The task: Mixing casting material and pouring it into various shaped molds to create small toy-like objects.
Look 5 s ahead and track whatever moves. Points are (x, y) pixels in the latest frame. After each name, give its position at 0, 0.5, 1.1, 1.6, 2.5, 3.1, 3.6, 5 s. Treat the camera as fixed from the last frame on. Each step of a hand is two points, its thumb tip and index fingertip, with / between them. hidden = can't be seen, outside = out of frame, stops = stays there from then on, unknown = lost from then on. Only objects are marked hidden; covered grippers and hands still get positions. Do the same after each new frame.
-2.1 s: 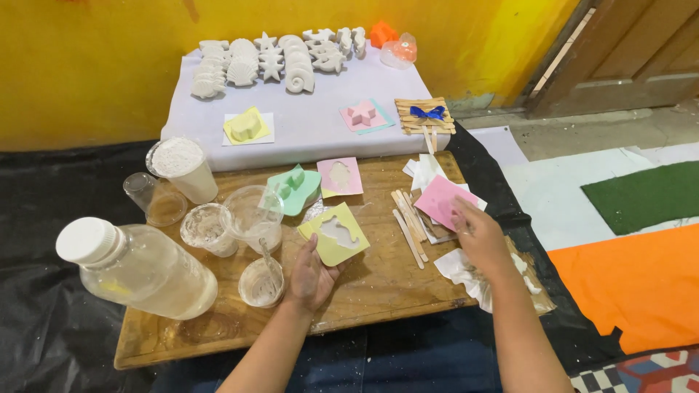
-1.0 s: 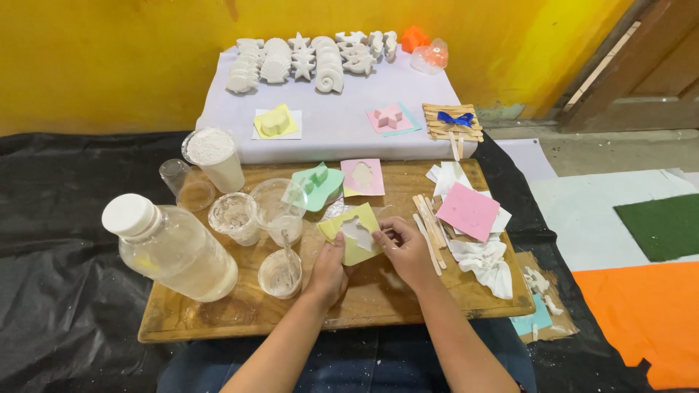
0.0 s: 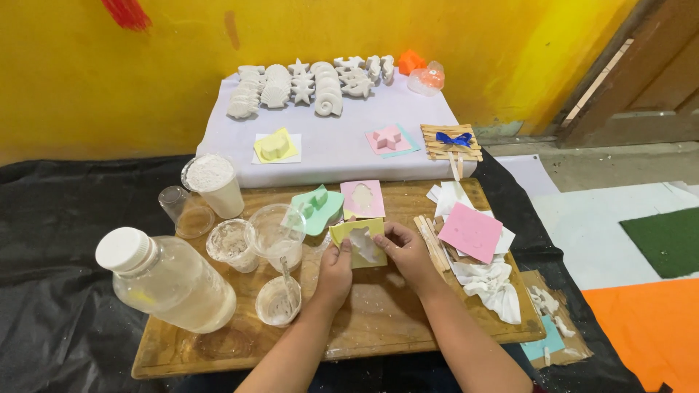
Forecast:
left hand: (346, 237)/(359, 232) (355, 239)/(366, 239) (355, 240)/(362, 232) (362, 239)/(365, 227) (352, 236)/(356, 230) (342, 233)/(351, 229) (354, 226)/(364, 230) (338, 231)/(343, 220)
right hand: (372, 235)/(376, 239) (376, 230)/(380, 236) (386, 234)/(394, 223) (376, 233)/(379, 225) (392, 221)/(392, 227) (360, 222)/(358, 230) (378, 215)/(379, 225) (366, 228)/(365, 231)

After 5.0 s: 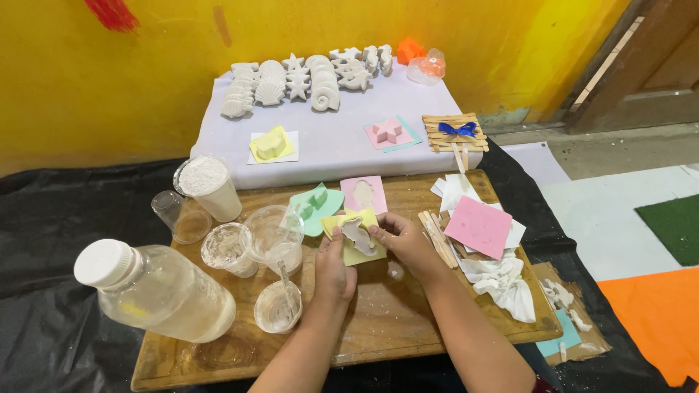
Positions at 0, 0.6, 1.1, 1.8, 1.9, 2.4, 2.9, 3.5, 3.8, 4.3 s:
yellow silicone seahorse mold: (355, 237) (361, 235) (363, 233) (367, 230) (367, 230) (369, 232) (374, 228) (371, 215) (372, 213) (372, 220)
white plaster seahorse: (358, 237) (366, 235) (372, 231) (373, 230) (373, 231) (373, 233) (371, 230) (369, 230) stops
left hand: (336, 233)/(341, 221) (343, 229)/(348, 218) (347, 230)/(354, 223) (347, 228)/(353, 230) (347, 228)/(353, 226) (350, 234)/(355, 227) (346, 236)/(355, 225) (376, 240)/(354, 217) (373, 241)/(355, 219) (368, 241)/(360, 226)
right hand: (364, 229)/(364, 232) (380, 223)/(376, 230) (385, 216)/(377, 223) (390, 212)/(381, 218) (389, 213)/(379, 218) (389, 214)/(377, 220) (390, 214)/(382, 219) (388, 215)/(384, 219) (391, 215)/(385, 218) (381, 222)/(374, 215)

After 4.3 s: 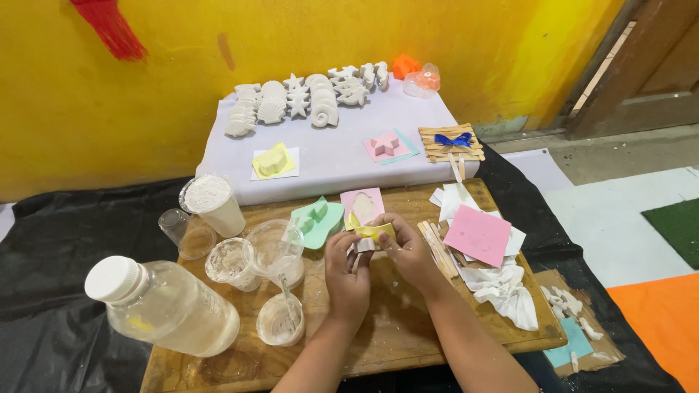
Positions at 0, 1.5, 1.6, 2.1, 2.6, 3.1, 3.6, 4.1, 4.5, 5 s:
yellow silicone seahorse mold: (370, 230) (365, 229) (372, 231) (365, 241) (370, 250) (372, 256) (372, 259) (371, 264) (405, 270) (442, 202)
white plaster seahorse: (366, 245) (358, 247) (360, 246) (358, 249) (355, 253) (353, 256) (360, 248) (366, 245) (355, 241) (353, 241)
left hand: (367, 251)/(358, 237) (361, 254)/(352, 232) (357, 254)/(353, 234) (362, 250)/(351, 240) (370, 250)/(359, 242) (375, 260)/(356, 245) (375, 256)/(358, 242) (367, 254)/(356, 245) (358, 248)/(347, 237) (357, 252)/(338, 237)
right hand: (378, 233)/(372, 226) (379, 234)/(378, 238) (387, 232)/(386, 235) (381, 233)/(384, 225) (387, 231)/(384, 225) (394, 227)/(386, 228) (380, 259)/(388, 234) (383, 268)/(392, 243) (416, 266)/(415, 236) (445, 201)/(469, 185)

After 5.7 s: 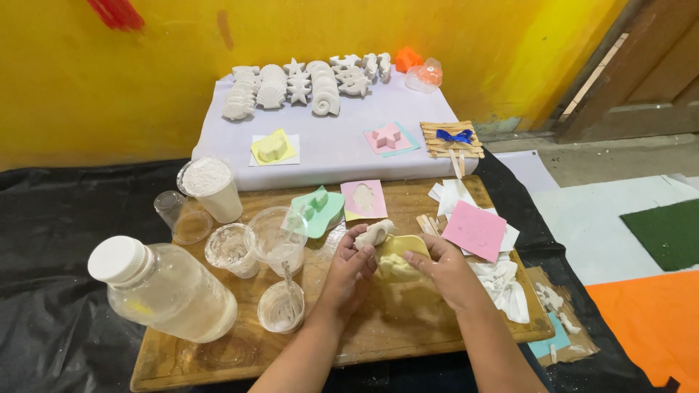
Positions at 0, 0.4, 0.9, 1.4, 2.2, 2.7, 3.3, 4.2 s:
yellow silicone seahorse mold: (401, 259) (376, 177) (298, 204) stops
white plaster seahorse: (374, 234) (388, 247) (390, 255) (377, 242) (368, 233) (361, 233) stops
left hand: (371, 248)/(364, 229) (389, 260)/(379, 240) (396, 263)/(388, 246) (379, 250)/(368, 227) (368, 238)/(361, 223) (355, 238)/(357, 223) (352, 238)/(356, 223) (354, 238)/(357, 230)
right hand: (399, 259)/(397, 248) (394, 173)/(394, 168) (331, 181)/(332, 169) (385, 263)/(383, 222) (381, 252)/(391, 241) (400, 243)/(384, 236) (418, 233)/(418, 240) (446, 260)/(442, 262)

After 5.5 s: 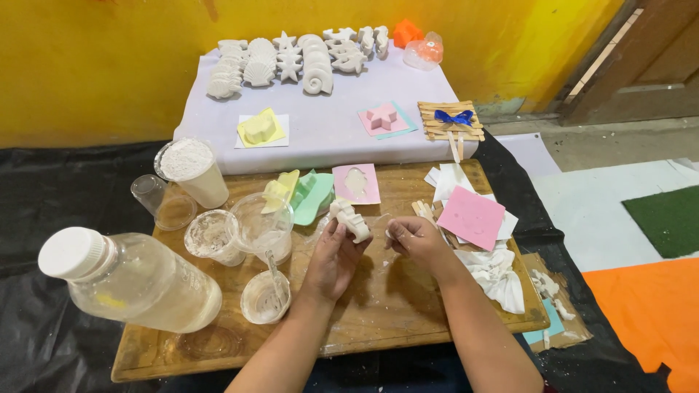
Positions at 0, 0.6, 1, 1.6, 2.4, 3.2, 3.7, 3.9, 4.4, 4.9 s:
white plaster seahorse: (349, 219) (359, 226) (360, 227) (359, 229) (361, 222) (366, 222) (373, 225) (369, 223) (365, 223) (366, 217)
small wooden stick: (390, 235) (377, 230) (377, 236) (375, 240) (394, 220) hidden hidden hidden hidden (385, 237)
left hand: (342, 223)/(347, 214) (351, 227)/(358, 220) (351, 227)/(357, 224) (349, 228)/(360, 221) (365, 231)/(360, 215) (363, 225)/(358, 214) (371, 231)/(366, 219) (363, 227)/(362, 218) (358, 224)/(358, 214) (364, 228)/(354, 212)
right hand: (390, 218)/(385, 245) (382, 229)/(378, 231) (377, 227)/(371, 233) (377, 231)/(376, 237) (371, 244)/(377, 225) (372, 235)/(373, 224) (377, 225)/(374, 221) (371, 246)/(371, 219) (371, 250)/(369, 222) (371, 236)/(372, 211)

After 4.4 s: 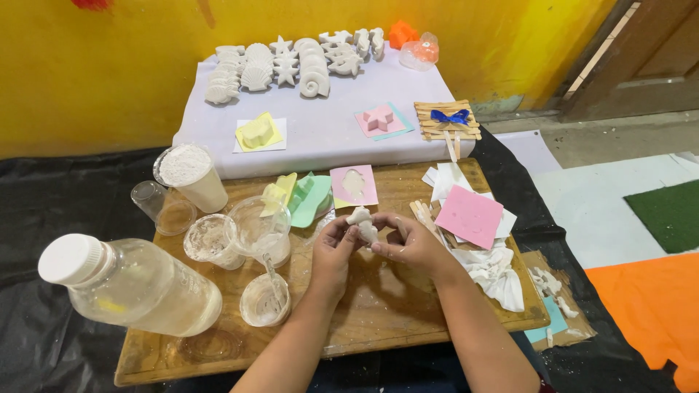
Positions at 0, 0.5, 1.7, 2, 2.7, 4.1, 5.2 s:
white plaster seahorse: (363, 225) (364, 219) (353, 228) (358, 228) (361, 233) (364, 234) (370, 240)
small wooden stick: hidden (382, 239) (374, 230) (372, 227) (370, 233) (371, 237) (375, 228)
left hand: (356, 225)/(355, 215) (361, 229)/(352, 214) (358, 229)/(354, 215) (360, 227)/(360, 219) (364, 230)/(364, 226) (367, 233)/(368, 226) (377, 238)/(378, 231)
right hand: (369, 252)/(366, 224) (368, 238)/(369, 213) (377, 218)/(381, 226) (377, 219)/(379, 229) (374, 222)/(378, 233) (373, 227)/(380, 235) (378, 222)/(385, 232)

